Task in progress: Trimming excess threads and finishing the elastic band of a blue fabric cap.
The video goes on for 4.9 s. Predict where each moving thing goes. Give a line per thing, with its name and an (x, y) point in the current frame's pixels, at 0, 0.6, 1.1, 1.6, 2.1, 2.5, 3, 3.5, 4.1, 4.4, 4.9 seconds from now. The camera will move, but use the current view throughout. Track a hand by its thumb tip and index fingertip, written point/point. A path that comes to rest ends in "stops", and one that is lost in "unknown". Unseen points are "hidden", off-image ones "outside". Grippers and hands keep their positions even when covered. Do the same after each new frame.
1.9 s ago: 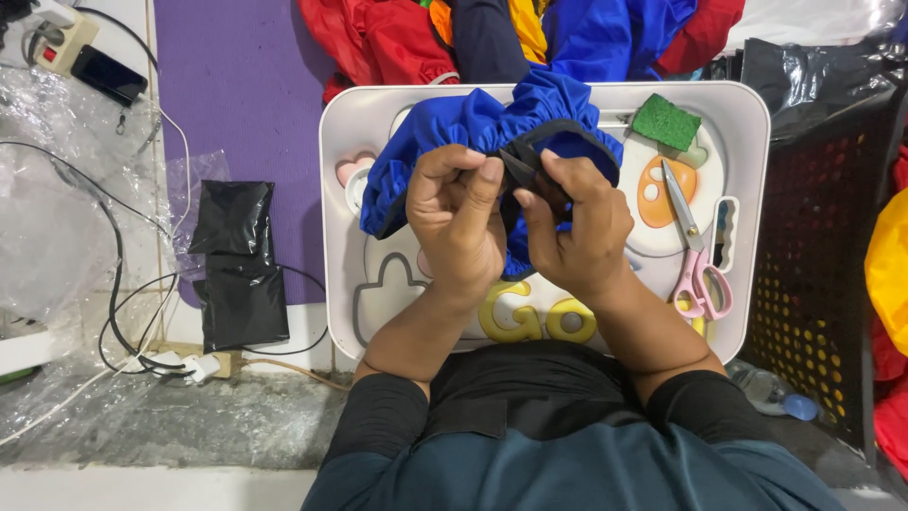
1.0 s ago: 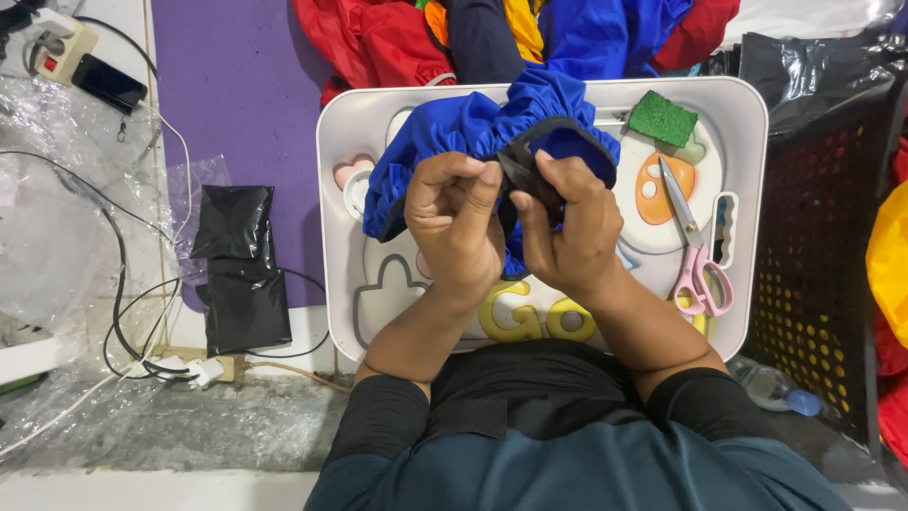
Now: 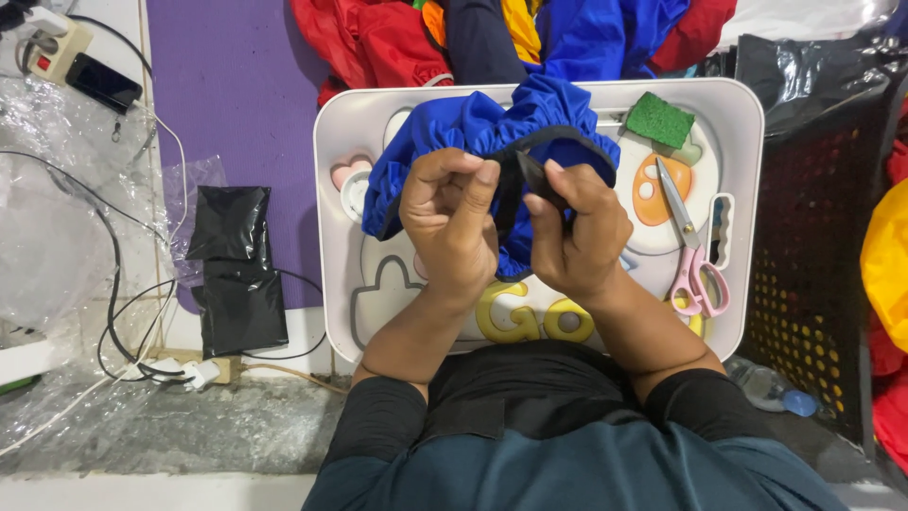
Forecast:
blue fabric cap with black elastic band: (494, 156) (469, 170) (430, 163) (448, 167) (457, 187) (495, 188) (488, 193) (499, 188) (500, 185) (526, 204) (535, 215)
black thread snips: (541, 182) (648, 203) (627, 271) stops
left hand: (493, 166)/(478, 166) (458, 142)/(437, 139) (452, 144)/(427, 119) (491, 156)/(475, 137) (498, 165)/(481, 134) (484, 169)/(485, 136) (475, 163)/(481, 144) (488, 175)/(487, 152) (487, 198)/(485, 181) (504, 207)/(514, 187) (517, 207)/(517, 179)
right hand: (534, 190)/(549, 160) (618, 217)/(647, 180) (613, 280)/(630, 257) (534, 164)/(578, 119) (529, 150)/(538, 132) (531, 155)/(540, 138) (526, 147)/(520, 138) (506, 196)/(529, 162) (502, 192)/(498, 172) (543, 169)/(540, 173) (556, 148)/(546, 159)

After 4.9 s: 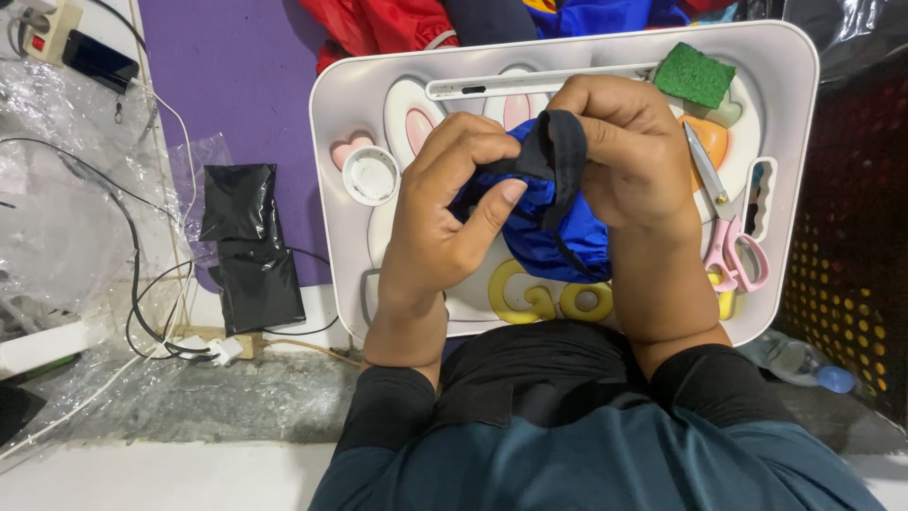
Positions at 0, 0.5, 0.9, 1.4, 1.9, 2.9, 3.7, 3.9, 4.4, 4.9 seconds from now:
blue fabric cap with black elastic band: (542, 202) (542, 205) (535, 205) (537, 213) (569, 149) (526, 193) (509, 204) (513, 204) (519, 208) (550, 212)
black thread snips: (648, 242) (648, 242) (648, 242) (648, 242) (648, 242) (694, 218) (599, 193) (599, 197) (613, 201) (695, 213)
left hand: (521, 194)/(522, 162) (517, 191)/(523, 162) (507, 198)/(513, 172) (537, 203)/(514, 199) (537, 171)/(511, 159) (550, 181)/(539, 173) (551, 202)/(551, 191) (551, 203)/(554, 192) (562, 203)/(562, 194) (570, 214)/(557, 191)
right hand: (568, 122)/(556, 135) (562, 133)/(550, 108) (568, 151)/(543, 137) (545, 169)/(550, 151) unknown

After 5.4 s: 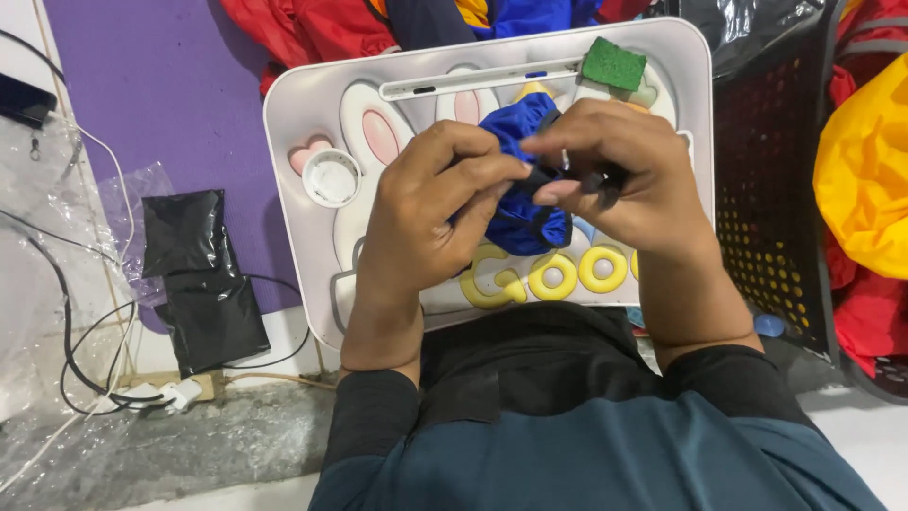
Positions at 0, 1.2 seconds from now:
black thread snips: (590, 173) (608, 231)
left hand: (505, 186)/(522, 172) (469, 147)/(461, 153)
right hand: (534, 198)/(535, 151) (600, 236)/(620, 216)

